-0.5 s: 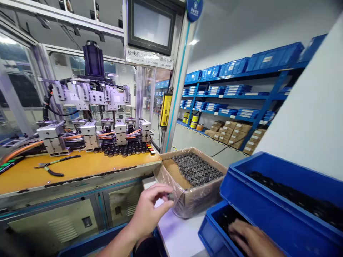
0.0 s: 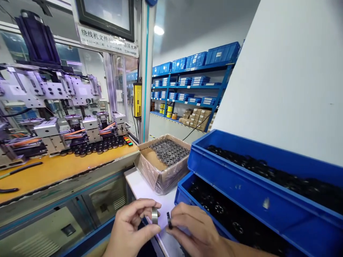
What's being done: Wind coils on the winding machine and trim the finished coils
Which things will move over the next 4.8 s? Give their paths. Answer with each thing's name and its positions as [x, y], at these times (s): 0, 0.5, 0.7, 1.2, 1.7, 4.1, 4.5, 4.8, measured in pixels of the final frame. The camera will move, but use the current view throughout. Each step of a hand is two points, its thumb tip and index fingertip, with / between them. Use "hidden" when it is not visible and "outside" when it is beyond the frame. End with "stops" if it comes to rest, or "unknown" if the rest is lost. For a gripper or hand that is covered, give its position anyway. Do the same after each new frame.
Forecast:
metal stator core: [154, 216] [168, 220] [166, 219] [167, 221] [167, 221] hidden [169, 220] [172, 217]
black plastic end cap: hidden hidden hidden hidden hidden [205, 167] [174, 221] [176, 218]
left hand: [160, 227]/[157, 207] [173, 234]/[170, 208] [172, 235]/[167, 207] [175, 237]/[170, 210] [177, 236]/[169, 210] unknown
right hand: [169, 227]/[170, 232] [175, 223]/[171, 228] [178, 219]/[172, 216] [179, 222]/[173, 215] [178, 221]/[172, 214] [207, 166]/[204, 166] [180, 218]/[173, 217] [183, 223]/[177, 210]

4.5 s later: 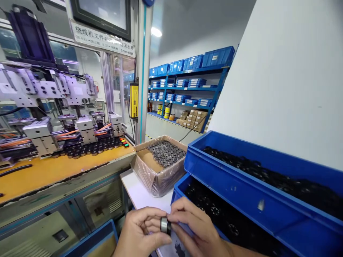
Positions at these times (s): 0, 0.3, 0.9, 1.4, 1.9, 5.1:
metal stator core: [164, 225] [167, 222] [167, 227] [167, 228] [171, 238] hidden
left hand: [175, 244]/[167, 218] [177, 236]/[167, 214] [177, 246]/[170, 220] [177, 247]/[169, 221] [173, 248]/[175, 230] [142, 198]/[146, 188]
right hand: [176, 222]/[168, 222] [179, 227]/[172, 215] [189, 239]/[173, 230] [177, 231]/[171, 222] [180, 232]/[171, 231] unknown

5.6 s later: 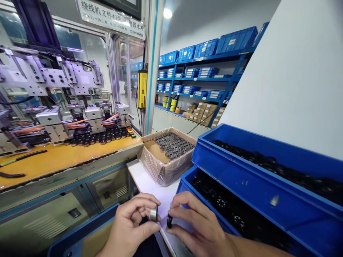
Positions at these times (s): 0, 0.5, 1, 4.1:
metal stator core: [154, 214] [167, 220] [165, 214] [156, 205]
black plastic end cap: [169, 221] [172, 221] [170, 216] [153, 204]
left hand: [160, 227]/[157, 208] [174, 237]/[170, 210] [165, 228]/[161, 205] [165, 223]/[161, 199]
right hand: [170, 225]/[167, 216] [177, 220]/[171, 217] [180, 217]/[173, 211] [197, 180]/[193, 182]

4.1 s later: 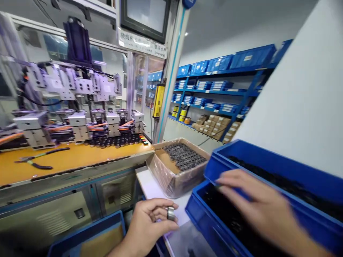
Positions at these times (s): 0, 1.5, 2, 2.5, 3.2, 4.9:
metal stator core: [171, 213] [185, 224] [187, 227] [192, 230] [194, 225] hidden
black plastic end cap: [218, 186] [190, 226] [192, 231] [191, 225] [192, 219] hidden
left hand: [180, 234]/[176, 209] [193, 243]/[184, 216] [196, 244]/[188, 218] [195, 238]/[195, 226] [189, 228]/[188, 212] [149, 153]/[148, 149]
right hand: [216, 194]/[211, 195] [197, 230]/[191, 220] [197, 234]/[192, 224] [201, 232]/[193, 224] [200, 231]/[193, 222] unknown

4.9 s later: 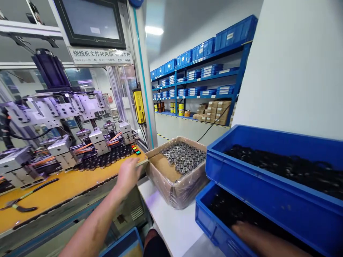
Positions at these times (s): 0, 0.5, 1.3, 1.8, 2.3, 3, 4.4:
metal stator core: hidden hidden [154, 254] outside outside outside outside
left hand: [141, 166]/[139, 162] [177, 167]/[174, 163] outside/[158, 243] outside outside outside outside

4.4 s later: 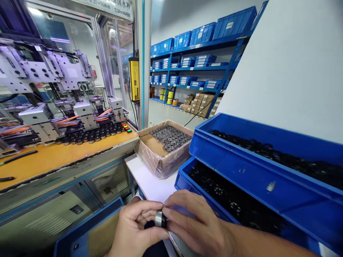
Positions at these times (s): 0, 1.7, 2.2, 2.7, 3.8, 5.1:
metal stator core: [159, 218] [142, 206] [125, 209] hidden outside outside
black plastic end cap: [164, 220] [138, 206] [123, 210] hidden hidden hidden
left hand: [170, 238]/[162, 206] [157, 228]/[149, 195] [128, 252]/[135, 198] unknown

